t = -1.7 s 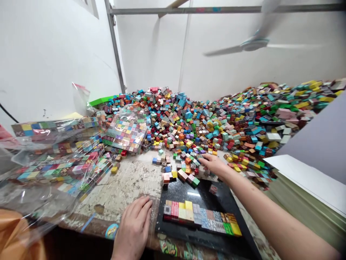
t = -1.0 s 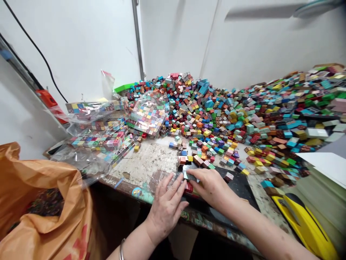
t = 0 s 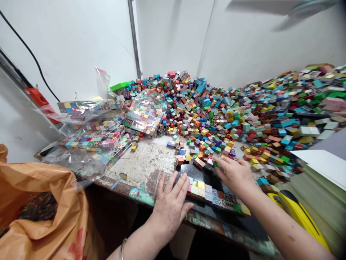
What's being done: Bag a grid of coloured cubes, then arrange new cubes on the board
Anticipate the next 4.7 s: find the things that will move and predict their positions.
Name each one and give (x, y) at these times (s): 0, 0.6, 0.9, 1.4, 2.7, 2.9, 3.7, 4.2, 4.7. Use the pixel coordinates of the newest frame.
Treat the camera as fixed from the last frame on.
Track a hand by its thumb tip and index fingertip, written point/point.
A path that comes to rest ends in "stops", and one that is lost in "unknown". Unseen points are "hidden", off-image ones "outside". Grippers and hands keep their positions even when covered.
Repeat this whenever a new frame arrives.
green patterned cube: (216, 165) (206, 172) (200, 176) (198, 177) (196, 181) hidden hidden hidden hidden
left hand: (193, 201)/(191, 180) (191, 201)/(192, 180) (191, 201)/(192, 181) (191, 201)/(192, 180) (192, 200)/(191, 180) (191, 199)/(191, 179) (203, 200)/(202, 180) (210, 202)/(213, 182) (211, 201)/(214, 183)
right hand: (218, 166)/(213, 159) (220, 169)/(212, 165) (201, 177)/(197, 170) (197, 180)/(196, 176) (200, 184)/(192, 178) (201, 184)/(191, 175) (214, 200)/(212, 186) (214, 202)/(212, 182) (212, 174)/(210, 166)

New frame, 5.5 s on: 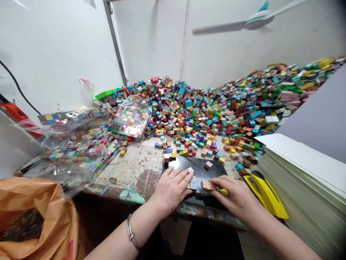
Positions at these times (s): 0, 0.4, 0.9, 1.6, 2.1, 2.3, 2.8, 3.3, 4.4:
yellow cube piece: hidden hidden hidden hidden hidden (220, 137) (214, 170) (209, 181) (207, 182)
left hand: (192, 190)/(195, 173) (193, 190)/(195, 174) (195, 190)/(197, 174) (159, 182)/(158, 169) (159, 183)/(159, 172) (159, 182)/(159, 172) (158, 182)/(160, 172) (158, 182)/(161, 172) (199, 190)/(204, 176)
right hand: (213, 188)/(209, 185) (207, 192)/(203, 181) (224, 144)/(227, 141) (219, 143)/(228, 138) (217, 144)/(218, 136) (219, 142)/(219, 136) (215, 176)/(210, 171) (213, 184)/(205, 176) (212, 178)/(203, 172)

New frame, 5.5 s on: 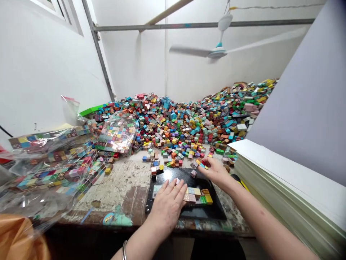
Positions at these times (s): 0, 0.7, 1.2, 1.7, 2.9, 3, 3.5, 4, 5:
long block of joined coloured cubes: (187, 195) (187, 195) (187, 195) (187, 195) (190, 195) (190, 195) (190, 195) (190, 195) (195, 194)
pink and brown cube: (194, 173) (194, 173) (202, 200) (193, 198) hidden hidden hidden hidden hidden
small cluster of blue, red and tan cubes: (202, 165) (207, 175) (211, 184) (211, 184) (211, 181) (210, 181) (212, 182) (214, 184) (204, 191)
left hand: (185, 199)/(188, 186) (184, 199)/(187, 186) (185, 201)/(187, 186) (184, 199)/(187, 186) (200, 212)/(193, 180) (203, 210)/(195, 180) (199, 204)/(197, 190) (199, 204)/(195, 188) (199, 202)/(195, 181)
right hand: (199, 166)/(200, 163) (195, 173)/(197, 171) (206, 206)/(201, 196) (203, 204)/(199, 191) (212, 183)/(211, 170) (211, 183)/(206, 171) (199, 171)/(199, 166) (211, 187)/(210, 178) (206, 201)/(199, 181)

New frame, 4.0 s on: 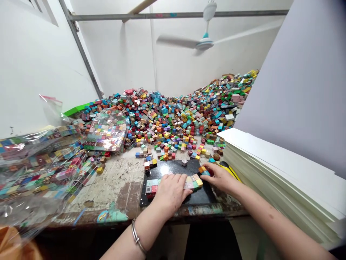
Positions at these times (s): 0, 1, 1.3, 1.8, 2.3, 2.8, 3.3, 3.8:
long block of joined coloured cubes: (184, 184) (186, 183) (186, 183) (185, 184) (173, 185) (170, 187) (171, 185) (171, 183)
small cluster of blue, red and tan cubes: (204, 172) (195, 179) (195, 180) (194, 183) (191, 183) (188, 182) hidden hidden
left hand: (191, 191)/(187, 178) (191, 190)/(187, 171) (190, 190)/(187, 172) (188, 193)/(187, 173) (191, 197)/(186, 170) (160, 197)/(142, 172) (157, 201)/(145, 182) (159, 203)/(146, 182)
right hand: (202, 175)/(201, 167) (198, 188)/(191, 171) (200, 193)/(195, 170) (196, 189)/(189, 176) (192, 191)/(186, 172) (191, 190)/(186, 171) (190, 190)/(187, 173) (191, 187)/(188, 171)

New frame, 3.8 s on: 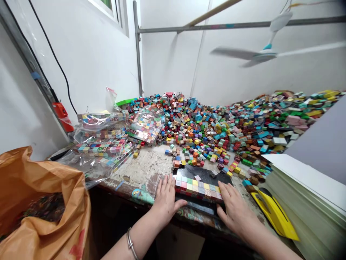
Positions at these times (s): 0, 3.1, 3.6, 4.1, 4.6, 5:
long block of joined coloured cubes: (198, 188) (208, 193) stops
left hand: (185, 202)/(175, 178) (169, 139)/(171, 139) (167, 139)/(168, 139) (167, 139)/(165, 139) (162, 137)/(164, 140) (163, 137)/(165, 142)
right hand: (222, 200)/(220, 183) (202, 148)/(207, 146) unknown

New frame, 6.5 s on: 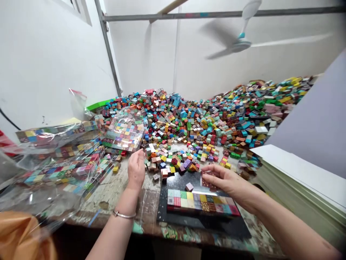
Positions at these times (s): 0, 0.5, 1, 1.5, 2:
dark red dotted cube piece: (208, 179) (179, 193) (178, 195) stops
left hand: (142, 154)/(144, 151) (178, 218)/(170, 185) (177, 210)/(172, 188) (177, 214)/(168, 185) (176, 214)/(168, 187)
right hand: (203, 175)/(201, 172) (176, 192)/(175, 189) (178, 203)/(172, 188) (176, 167)/(177, 157) (176, 162)/(176, 158)

